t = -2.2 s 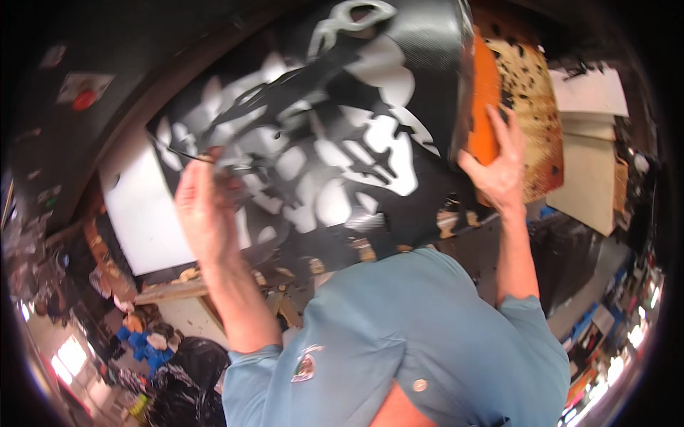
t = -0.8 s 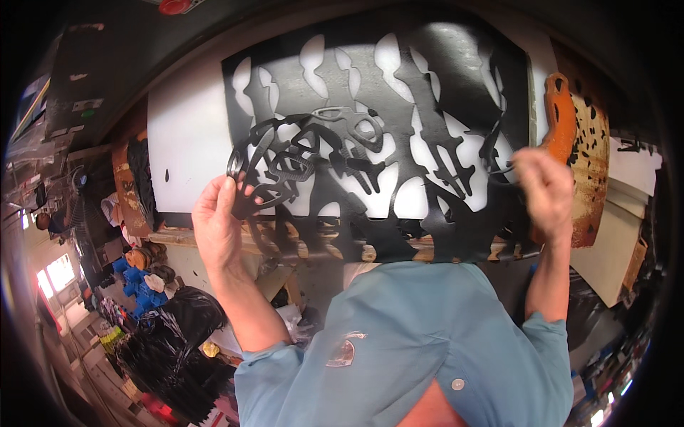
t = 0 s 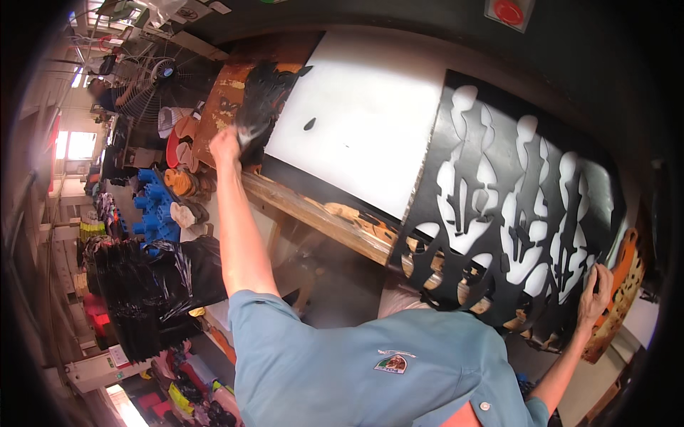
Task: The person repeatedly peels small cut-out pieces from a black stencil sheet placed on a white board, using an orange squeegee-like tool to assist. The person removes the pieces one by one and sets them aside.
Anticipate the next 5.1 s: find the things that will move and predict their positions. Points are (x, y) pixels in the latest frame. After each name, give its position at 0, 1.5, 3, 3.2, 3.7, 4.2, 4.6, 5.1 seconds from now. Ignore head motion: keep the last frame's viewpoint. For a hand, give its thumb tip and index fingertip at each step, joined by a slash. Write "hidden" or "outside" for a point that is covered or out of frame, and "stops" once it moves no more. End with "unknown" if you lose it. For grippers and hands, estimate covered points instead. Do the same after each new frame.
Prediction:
orange wooden cutting die: (621, 272) (614, 290) (613, 324) stops
black sheet full of cut-out holes: (508, 208) (505, 212) (495, 212) (508, 218) (508, 220) (505, 223) (506, 232) (489, 245)
left hand: (232, 124)/(237, 125) (407, 164)/(388, 150) (381, 155)/(375, 167) (364, 165)/(361, 177) (374, 172)/(370, 181) (402, 198)/(397, 190) (373, 239)/(376, 233) (366, 260)/(367, 257)
right hand: (595, 272)/(598, 267) (595, 317)/(612, 290) (602, 299)/(619, 289) (586, 270)/(602, 251) (609, 241)/(620, 237) (579, 276)/(587, 261) (590, 268)/(606, 258) (560, 319)/(572, 314)

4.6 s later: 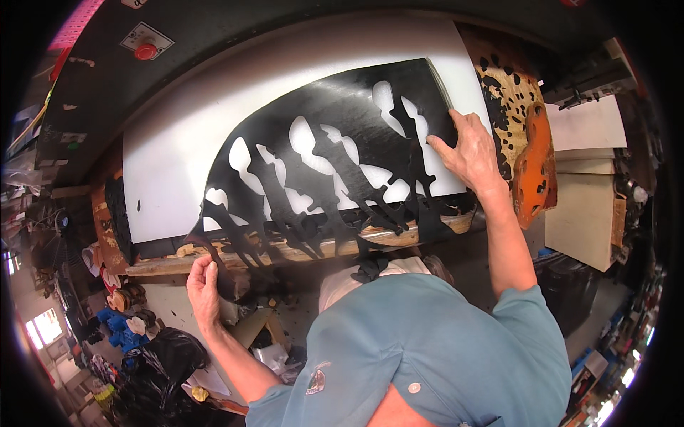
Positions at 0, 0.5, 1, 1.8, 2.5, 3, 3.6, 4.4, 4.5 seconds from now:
black sheet full of cut-out holes: (331, 176) (328, 194) (344, 213) (379, 241) (440, 291) (403, 403) (406, 394) (417, 345) (417, 345)
left hand: (214, 264)/(216, 258) (228, 280)/(230, 277) (210, 232)/(217, 243) (364, 179)/(382, 148) (455, 316)/(454, 305) outside/(449, 426) (472, 405)/(467, 396) (444, 319)/(443, 312) (459, 317)/(457, 312)
right hand: (436, 138)/(454, 113) (441, 210)/(462, 193) (440, 254)/(442, 245) (436, 351)/(429, 362) (456, 411)/(457, 407) outside outside (393, 377)/(388, 376) (418, 382)/(415, 379)

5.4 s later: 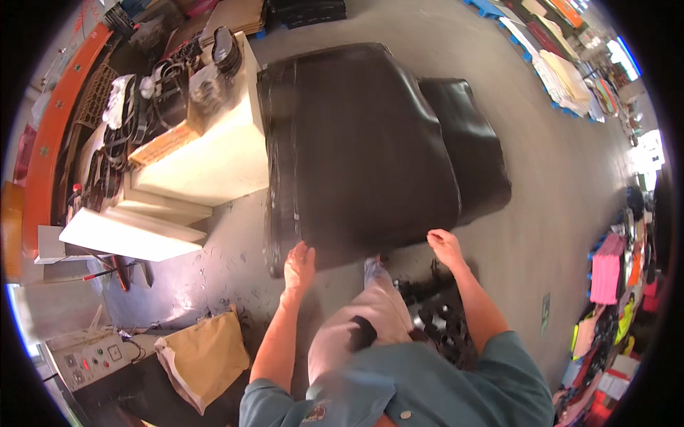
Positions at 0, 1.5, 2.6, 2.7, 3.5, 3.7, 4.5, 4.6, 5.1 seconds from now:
smooth glossy black sheet: (363, 155) (363, 149) (461, 191) (467, 188) (363, 225) (311, 253) outside outside outside
left hand: (311, 250)/(303, 244) (325, 172)/(298, 156) (305, 208)/(306, 199) (307, 216)/(306, 208) (286, 404)/(281, 400) outside/(277, 426) outside outside outside
right hand: (428, 236)/(429, 234) (340, 74)/(349, 59) (500, 302)/(514, 277) (531, 286)/(546, 258) (373, 69)/(378, 37) (187, 149)/(200, 96) unknown

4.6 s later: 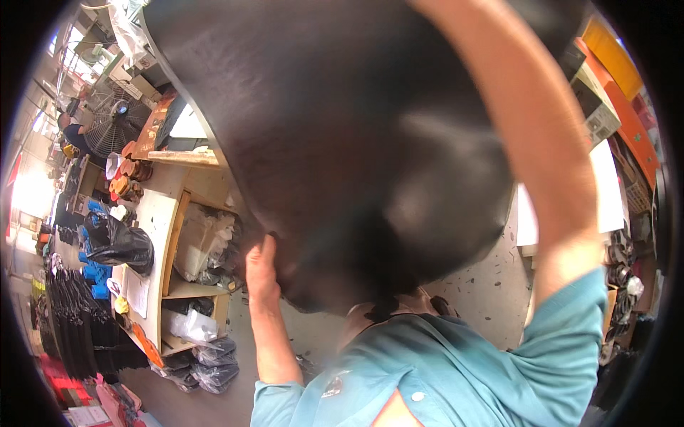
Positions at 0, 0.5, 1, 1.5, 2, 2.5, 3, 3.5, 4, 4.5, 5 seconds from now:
smooth glossy black sheet: (347, 144) (342, 141) (317, 141) (313, 133) (327, 145) (328, 126) (305, 123) (305, 121) (333, 121) (342, 84) (337, 95)
left hand: (271, 235)/(280, 239) (238, 201)/(247, 201) (207, 177)/(216, 178) (221, 163)/(226, 156) (264, 69)/(256, 72) (257, 99)/(255, 104) (221, 97)/(219, 104) (215, 106)/(210, 114) (258, 71)/(254, 71) (350, 144)/(362, 110) (341, 136)/(362, 115)
right hand: outside (454, 177)/(471, 170) (416, 215)/(442, 221) (419, 196)/(435, 193) (433, 84)/(448, 97) (428, 112)/(437, 118) (380, 104)/(386, 106) (377, 80)/(381, 85) (415, 80)/(419, 87) (401, 78)/(386, 80) (434, 141)/(448, 135)

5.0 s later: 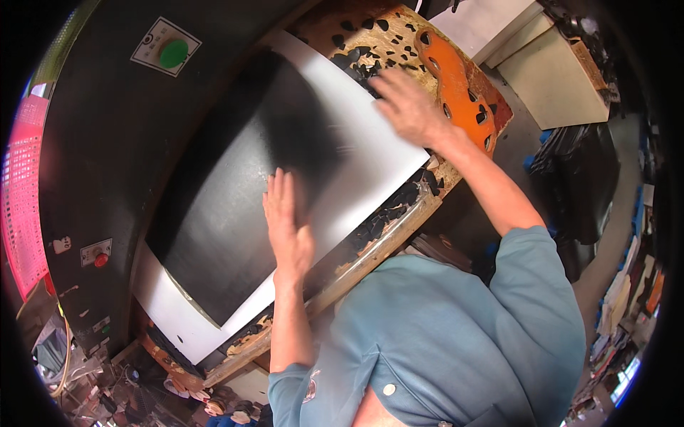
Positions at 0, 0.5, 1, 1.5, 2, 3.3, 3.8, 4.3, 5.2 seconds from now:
orange wooden cutting die: (457, 91) (450, 92) (453, 93) (460, 96) (335, 140) (279, 194) (201, 262) (198, 256) (219, 279)
smooth glossy black sheet: (244, 192) (271, 185) (273, 187) (278, 183) (263, 201) (248, 217) (239, 210) (245, 218) (268, 229)
left hand: (303, 216)/(291, 175) (319, 218)/(322, 174) (330, 218)/(336, 177) (356, 217)/(346, 180) (283, 234)/(259, 215) (211, 287)/(207, 287) (206, 291)/(201, 289) (207, 290)/(203, 288) (267, 311)/(265, 313)
right hand: (375, 103)/(376, 78) (443, 138)/(459, 83) (451, 137)/(462, 85) (463, 131)/(468, 81) (364, 191)/(346, 127) (309, 249)/(294, 177) (236, 294)/(201, 266) (223, 291)/(194, 265) (235, 290)/(213, 271)

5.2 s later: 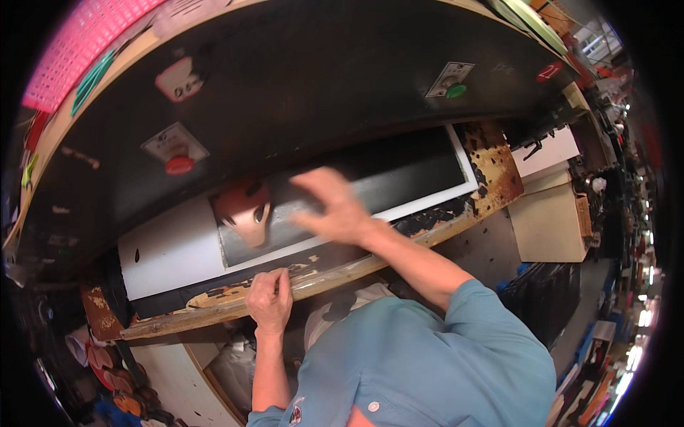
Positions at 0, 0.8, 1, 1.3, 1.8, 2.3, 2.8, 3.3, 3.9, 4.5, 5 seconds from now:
orange wooden cutting die: (245, 209) (245, 209) (245, 209) (245, 209) (245, 209) (308, 291) (323, 289) (386, 289) (380, 289) stops
black lattice cut-out piece: hidden hidden hidden hidden hidden hidden (307, 313) (269, 332) (282, 347) (263, 381) (119, 369)
black lattice cut-out piece: hidden hidden hidden hidden hidden hidden hidden hidden (276, 294) (271, 324) (280, 318)
left hand: (284, 272)/(282, 273) (279, 250)/(273, 258) (281, 249)/(274, 257) (289, 256)/(282, 264) (301, 339)/(300, 339) (281, 347)/(274, 337) (347, 346)/(326, 326) (270, 371)/(277, 360) (286, 395)/(291, 387) (258, 412)/(262, 406) (104, 387)/(102, 375)
right hand: (294, 216)/(294, 179) (402, 195)/(408, 202) (404, 194)/(409, 199) (412, 199)/(416, 202) (296, 307)/(292, 253) (310, 350)/(302, 290) (344, 337)/(322, 283) (403, 339)/(395, 277) (305, 340)/(294, 321) (289, 325)/(284, 310) (296, 312)/(293, 305)

